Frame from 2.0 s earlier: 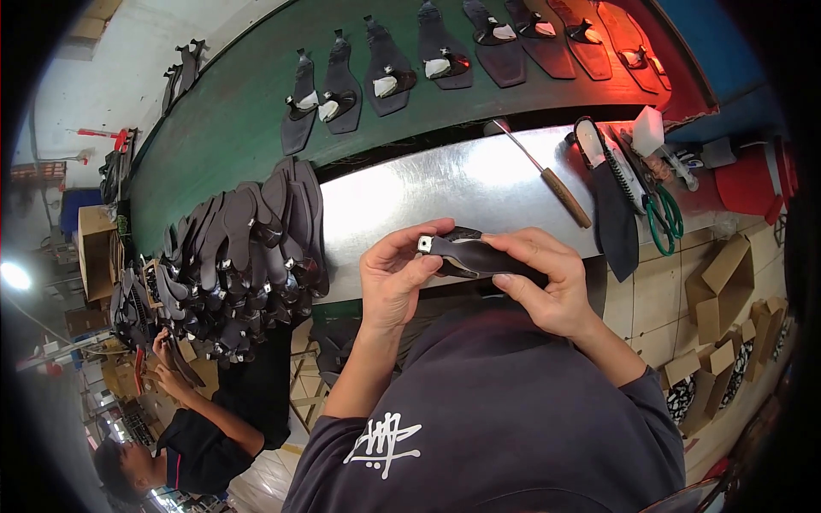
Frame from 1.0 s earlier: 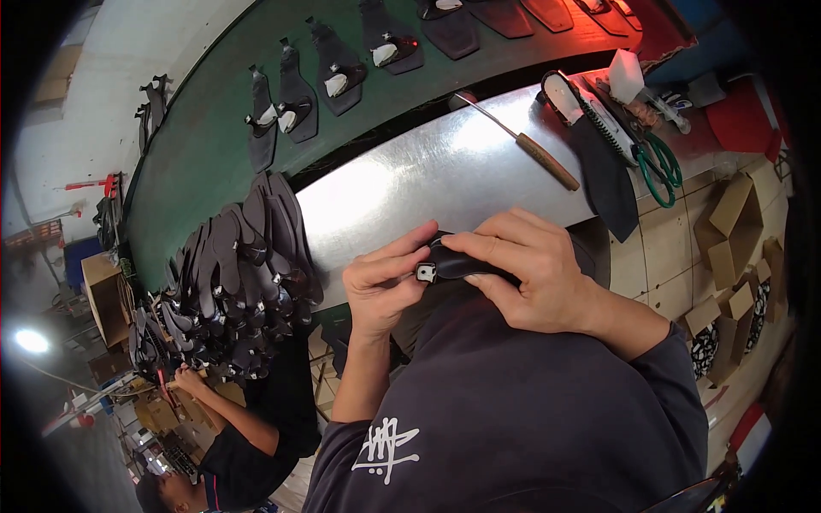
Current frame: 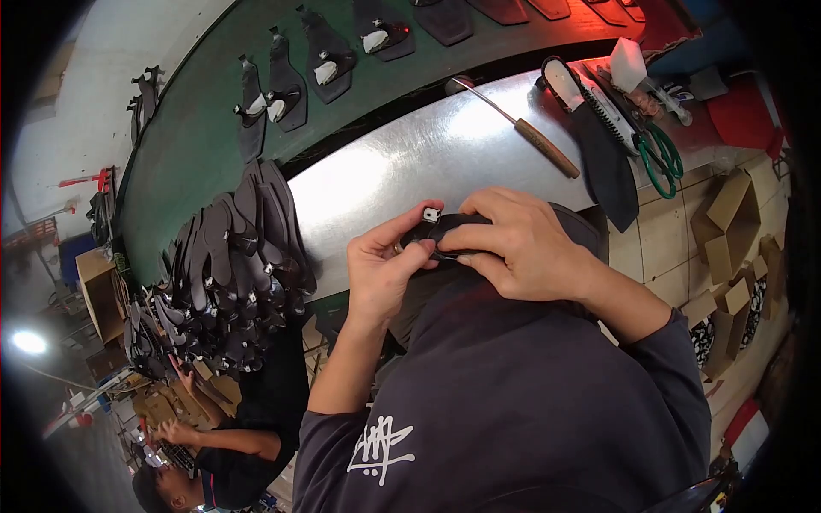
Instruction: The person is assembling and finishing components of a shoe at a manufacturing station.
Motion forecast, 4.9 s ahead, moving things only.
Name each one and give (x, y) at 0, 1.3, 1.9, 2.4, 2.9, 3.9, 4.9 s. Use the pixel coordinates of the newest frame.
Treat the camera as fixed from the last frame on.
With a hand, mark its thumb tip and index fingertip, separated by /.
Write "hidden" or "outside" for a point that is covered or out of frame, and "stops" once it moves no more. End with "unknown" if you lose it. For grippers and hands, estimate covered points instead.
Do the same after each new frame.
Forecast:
black shoe sole with heel: (459, 233) (450, 235) (468, 249) (466, 258) (406, 160) (448, 156) (464, 154)
awl with wooden handle: (523, 128) (523, 128) (523, 128) (523, 128) (512, 121) (470, 220) (442, 284)
left hand: (427, 243)/(428, 206) (423, 220)/(439, 207) (443, 241)/(458, 232) (453, 252)/(456, 254) (360, 229)/(370, 206) (390, 201)/(405, 199) (340, 201)/(397, 204)
right hand: (470, 254)/(458, 242) (475, 235)/(482, 217) (475, 251)/(487, 240) (478, 257)/(482, 245) (526, 131)/(517, 113) (470, 226)/(445, 199) (448, 285)/(436, 278)

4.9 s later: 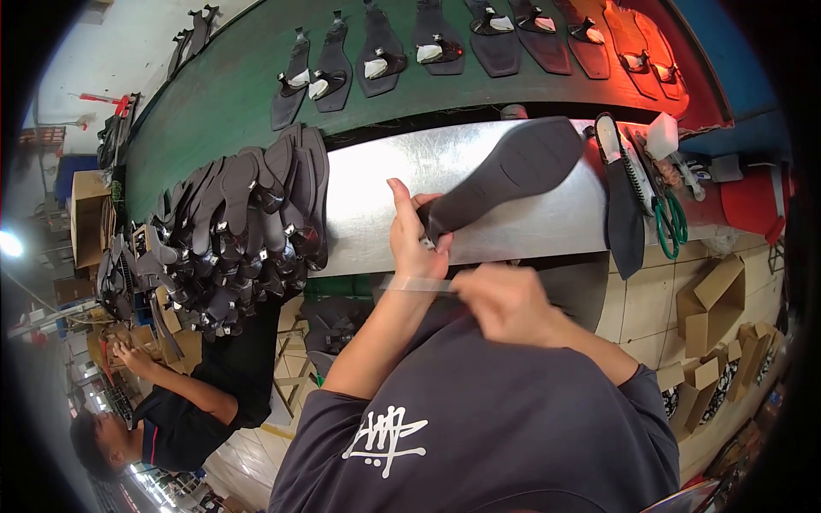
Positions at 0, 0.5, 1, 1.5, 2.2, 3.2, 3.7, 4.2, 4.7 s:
black shoe sole with heel: (500, 177) (442, 124) (470, 164) (477, 163) (136, 243) (309, 183) stops
black shoe sole: (291, 85) (291, 85) (291, 85) (291, 85) (291, 85) (290, 77) (256, 59) (541, 180) (490, 236)
black shoe heel with white patch: (294, 82) (294, 82) (294, 82) (294, 82) (294, 82) (295, 91) (229, 69) (448, 224) (435, 247)
awl with wooden handle: (462, 287) (480, 251) (502, 244) (479, 243) (527, 164) (569, 169) (568, 166) (571, 169) (573, 173)
left hand: (382, 184)/(434, 203) (403, 174)/(448, 199) (433, 206)/(455, 212) (440, 215)/(461, 225) (124, 285)/(127, 281) (292, 94)/(279, 84) (230, 75)/(214, 72) (432, 229)/(440, 201) (425, 231)/(430, 211)
right hand: (469, 289)/(461, 279) (480, 254)/(480, 254) (482, 254)/(480, 226) (456, 239)/(450, 214) (526, 180)/(509, 154) (565, 179)/(566, 142) (545, 192)/(539, 175) (546, 199)/(549, 176) (494, 273)/(514, 238)

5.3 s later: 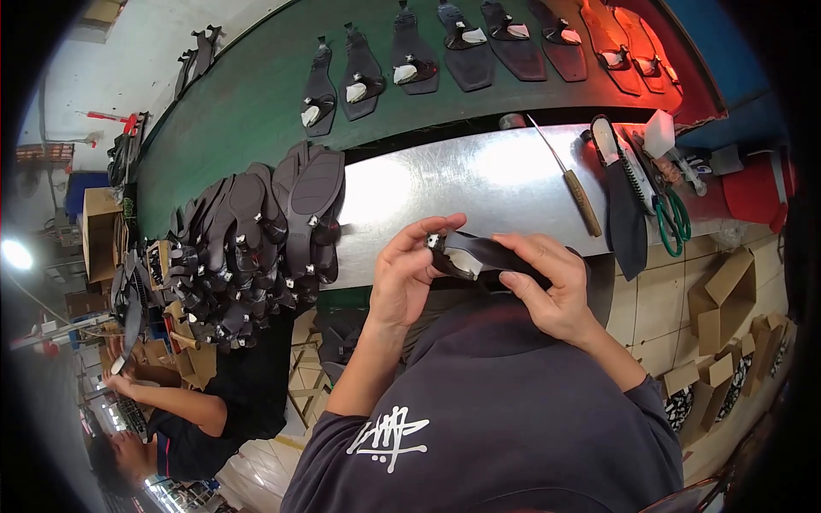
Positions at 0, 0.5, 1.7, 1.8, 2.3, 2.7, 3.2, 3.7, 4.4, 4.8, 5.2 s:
black shoe sole: (494, 255) (491, 261) (487, 274) (488, 277) (499, 265) (491, 266) (488, 275) (484, 269) (482, 281) stops
black shoe heel with white patch: (452, 256) (450, 255) (455, 265) (459, 269) (464, 262) (464, 258) (453, 261) (449, 259) (446, 281) (446, 290) (441, 287)
left hand: (424, 245)/(446, 228) (444, 262)/(440, 233) (445, 284)/(450, 255) (443, 284)/(456, 261) (448, 270)/(460, 237) (446, 265)/(462, 231) (450, 270)/(454, 244) (445, 265)/(450, 238) (446, 270)/(462, 254) (462, 271)/(465, 270) (442, 259)/(458, 264)
right hand: (506, 278)/(501, 239) (503, 284)/(497, 243) (501, 289)/(492, 252) (499, 292)/(489, 256) (498, 276)/(491, 240) (495, 274)/(490, 268) (484, 298)/(479, 280) (481, 290)/(480, 278) (485, 283)/(489, 262) (483, 285)/(487, 270) (489, 271)/(489, 258)

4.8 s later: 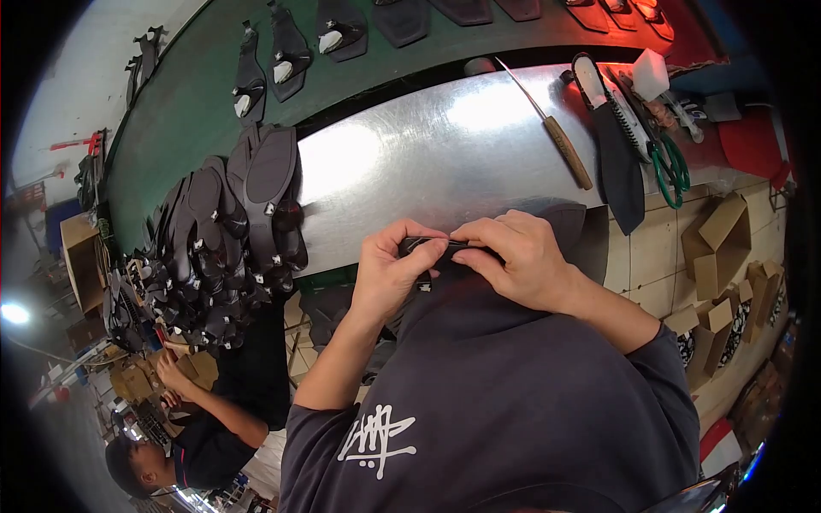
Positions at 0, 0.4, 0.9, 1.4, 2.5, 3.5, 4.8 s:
black shoe sole: (462, 254) (464, 248) (422, 154) (456, 137) (493, 145) (335, 127) (184, 242)
black shoe heel with white patch: (423, 263) (417, 260) (381, 236) (412, 234) (398, 231) (401, 215) hidden
awl with wooden handle: (550, 124) (550, 124) (551, 136) (469, 235) (464, 238) (433, 265) (553, 124)
left hand: (439, 240)/(442, 238) (414, 230)/(433, 232) (371, 212)/(386, 197) (400, 196)/(416, 196) (319, 213)/(400, 208) (345, 172)/(386, 195) (202, 97)/(179, 103)
right hand: (463, 255)/(465, 238) (468, 239)/(467, 223) (545, 142)/(539, 118) (465, 236)/(447, 192) (463, 247)/(454, 235) (441, 271)/(443, 267) (563, 129)/(553, 103)

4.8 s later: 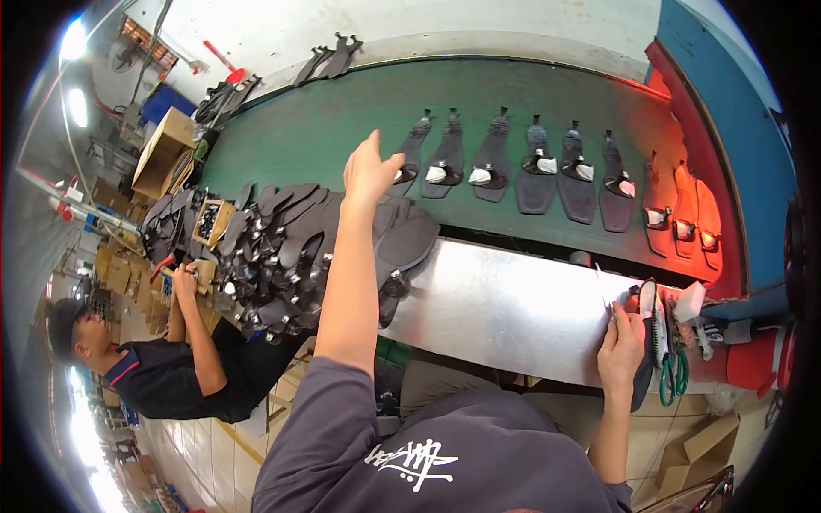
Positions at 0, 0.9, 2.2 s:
black shoe sole: (408, 156) (409, 139) (536, 361)
black shoe heel with white patch: (403, 173) (393, 132) (506, 338)
left hand: (400, 151)/(377, 137) (405, 138)/(394, 122) (497, 348)/(508, 318)
right hand: (615, 326)/(618, 306) (602, 331)/(608, 306) (535, 381)/(546, 344)

